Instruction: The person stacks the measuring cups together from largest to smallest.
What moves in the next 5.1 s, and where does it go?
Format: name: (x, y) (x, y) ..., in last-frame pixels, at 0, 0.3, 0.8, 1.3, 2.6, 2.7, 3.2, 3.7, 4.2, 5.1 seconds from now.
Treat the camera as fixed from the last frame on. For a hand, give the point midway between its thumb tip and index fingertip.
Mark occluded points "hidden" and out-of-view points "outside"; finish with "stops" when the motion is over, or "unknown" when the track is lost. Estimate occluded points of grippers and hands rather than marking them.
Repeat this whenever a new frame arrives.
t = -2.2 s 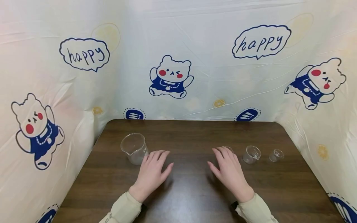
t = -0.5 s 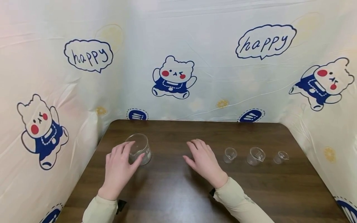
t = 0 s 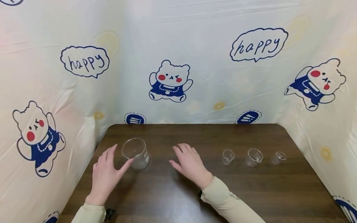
large clear measuring cup: (136, 154) (136, 154) (136, 154) (136, 154) (136, 154) (136, 154) (139, 154) (142, 153) (146, 154) (154, 154)
left hand: (118, 154) (118, 154) (120, 154) (123, 154) (127, 154) (127, 154) (129, 153) (133, 152) (136, 152) (145, 153)
right hand: (167, 154) (161, 154) (151, 153) (144, 153) (136, 154) (136, 154) (138, 153) (142, 152) (145, 152) (153, 153)

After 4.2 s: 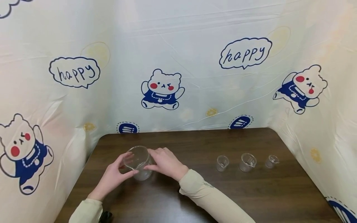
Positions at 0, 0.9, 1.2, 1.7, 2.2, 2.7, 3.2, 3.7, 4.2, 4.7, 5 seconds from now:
large clear measuring cup: (139, 163) (147, 163) (151, 163) (158, 164) (166, 166) (173, 169) (180, 171) (184, 173) stops
left hand: (129, 162) (138, 163) (143, 163) (150, 164) (158, 166) (165, 170) (171, 172) (176, 175) stops
right hand: (139, 161) (147, 162) (152, 162) (159, 162) (168, 165) (175, 168) (181, 170) (185, 173) (186, 175) stops

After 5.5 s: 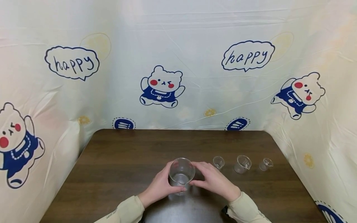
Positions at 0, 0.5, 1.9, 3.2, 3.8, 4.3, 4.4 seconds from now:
right hand: (183, 174) (185, 173) (226, 162) (237, 165) stops

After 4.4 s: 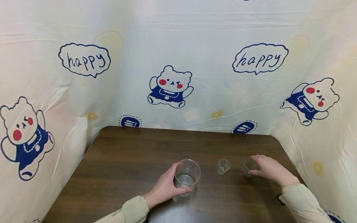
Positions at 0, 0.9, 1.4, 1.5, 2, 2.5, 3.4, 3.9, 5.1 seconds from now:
medium clear measuring cup: (249, 167) (249, 167) (250, 168) (250, 168) (250, 167) (247, 166) (239, 164) (233, 163) (213, 161)
right hand: (245, 167) (243, 167) (244, 168) (244, 168) (242, 166) (240, 164) (231, 163) (225, 160) (206, 159)

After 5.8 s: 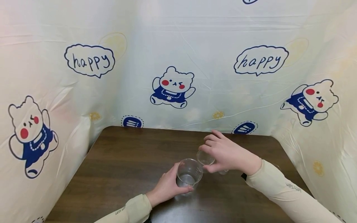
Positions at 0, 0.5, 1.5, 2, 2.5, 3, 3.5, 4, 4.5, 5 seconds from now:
medium clear measuring cup: (205, 160) (199, 162) (190, 170) (188, 173) (188, 175) (188, 176) stops
right hand: (198, 159) (189, 162) (182, 169) (181, 173) (180, 175) stops

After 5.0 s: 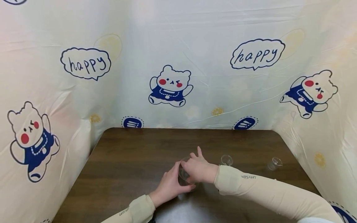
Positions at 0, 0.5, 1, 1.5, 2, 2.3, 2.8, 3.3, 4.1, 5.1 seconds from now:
right hand: (180, 175) (179, 175) (180, 173) (190, 165) (200, 160) (208, 156) (217, 156) (220, 160) (219, 163) (221, 162)

